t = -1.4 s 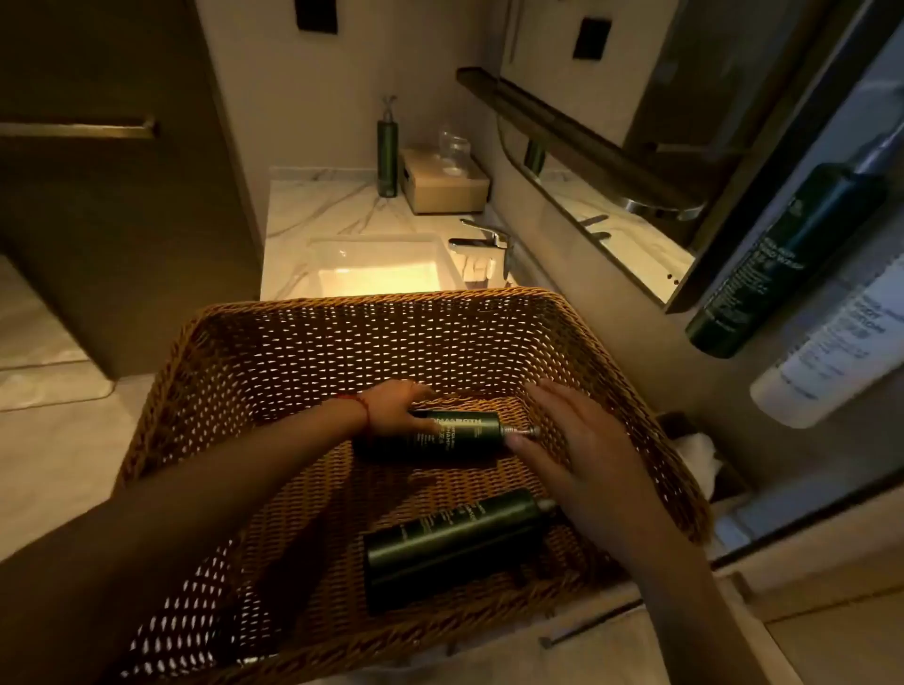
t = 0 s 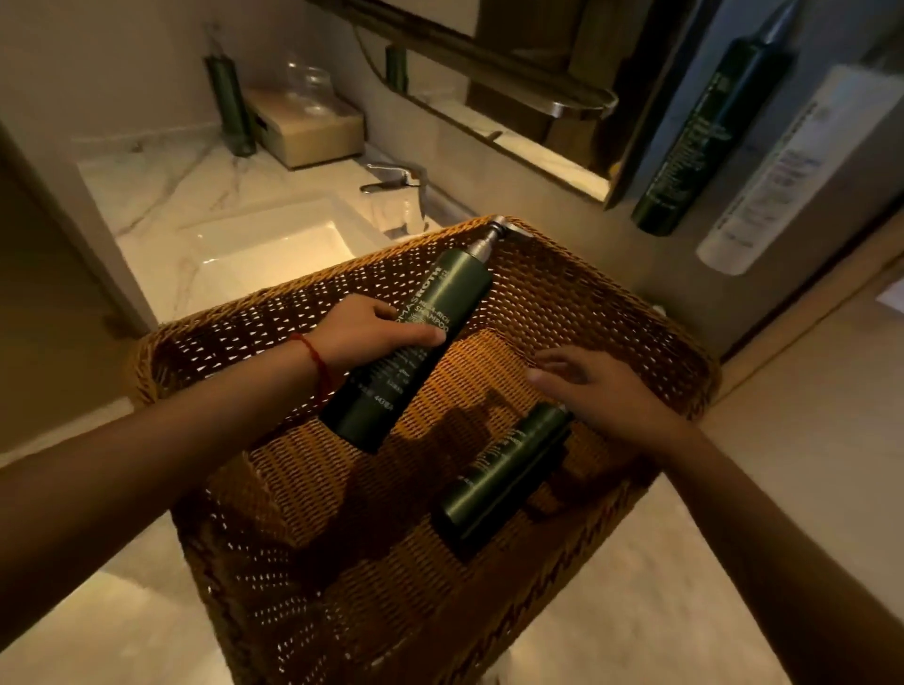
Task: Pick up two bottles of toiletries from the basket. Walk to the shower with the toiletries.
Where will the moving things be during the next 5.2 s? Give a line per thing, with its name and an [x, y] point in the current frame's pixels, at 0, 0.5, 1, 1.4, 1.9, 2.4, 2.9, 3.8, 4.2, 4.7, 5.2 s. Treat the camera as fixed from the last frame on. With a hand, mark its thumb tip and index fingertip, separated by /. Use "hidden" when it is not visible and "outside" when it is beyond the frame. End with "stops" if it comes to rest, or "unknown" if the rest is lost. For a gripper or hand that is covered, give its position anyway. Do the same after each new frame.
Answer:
green shampoo pump bottle: [417, 336] [422, 369] [393, 359] [387, 341] [400, 306] [475, 415] outside hidden hidden hidden hidden
green body cleanser pump bottle: [508, 463] [508, 463] [489, 445] [481, 391] [519, 345] [669, 418] outside hidden hidden hidden hidden
left hand: [441, 336]/[418, 332] [448, 375]/[426, 367] [420, 362]/[398, 360] [413, 341]/[390, 346] [425, 302]/[410, 313] [523, 423]/[470, 392] unknown
right hand: [526, 372]/[530, 353] [514, 416]/[543, 435] [472, 420]/[513, 442] [468, 365]/[493, 374] [516, 326]/[519, 308] [681, 405]/[631, 346] unknown

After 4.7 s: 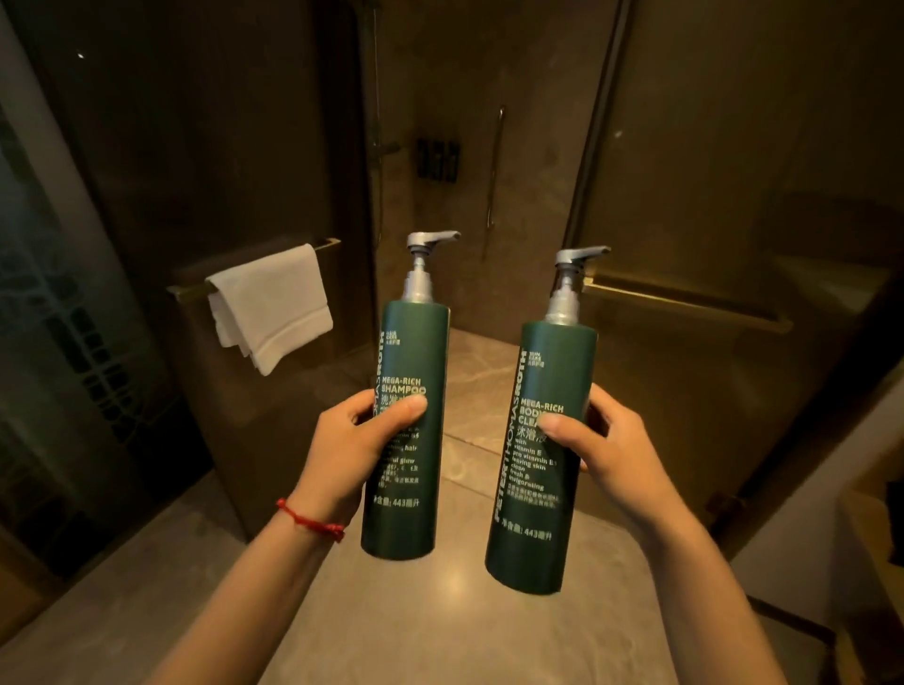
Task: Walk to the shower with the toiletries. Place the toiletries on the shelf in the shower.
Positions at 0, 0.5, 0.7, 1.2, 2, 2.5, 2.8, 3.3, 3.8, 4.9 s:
green shampoo pump bottle: [408, 414] [421, 232] [442, 222] [458, 191] [459, 156] [430, 145] [405, 136] [373, 112] [340, 90] [312, 91]
green body cleanser pump bottle: [544, 439] [495, 241] [499, 223] [499, 193] [493, 152] [456, 134] [425, 130] [392, 113] [359, 92] [328, 90]
left hand: [425, 408]/[425, 404] [428, 227]/[429, 233] [454, 220]/[449, 223] [467, 188]/[463, 192] [463, 152]/[461, 156] [437, 141]/[429, 145] [411, 132]/[401, 137] [380, 112]/[368, 110] [348, 91]/[334, 87] [321, 99]/[306, 89]
right hand: [542, 423]/[533, 385] [494, 234]/[499, 223] [495, 219]/[501, 210] [495, 189]/[500, 182] [492, 147]/[493, 146] [456, 131]/[451, 127] [426, 127]/[418, 123] [391, 111]/[386, 103] [355, 90]/[355, 79] [335, 98]/[323, 83]

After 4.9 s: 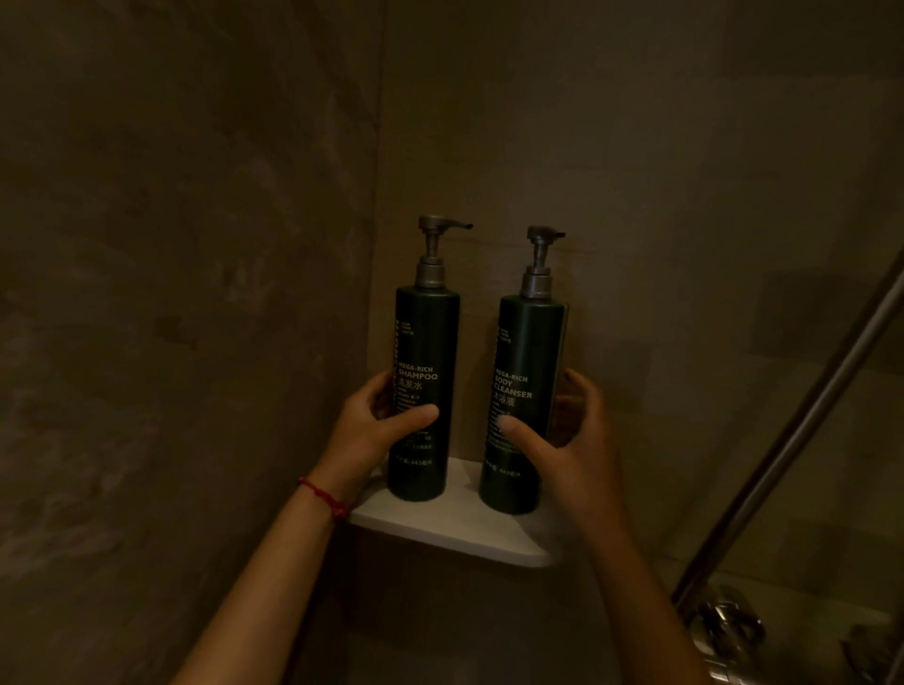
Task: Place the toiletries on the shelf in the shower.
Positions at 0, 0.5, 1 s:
left hand: [433, 413]/[421, 366] [446, 424]/[420, 371] [448, 452]/[421, 397]
right hand: [502, 426]/[560, 360] [503, 449]/[536, 403] [507, 471]/[542, 414]

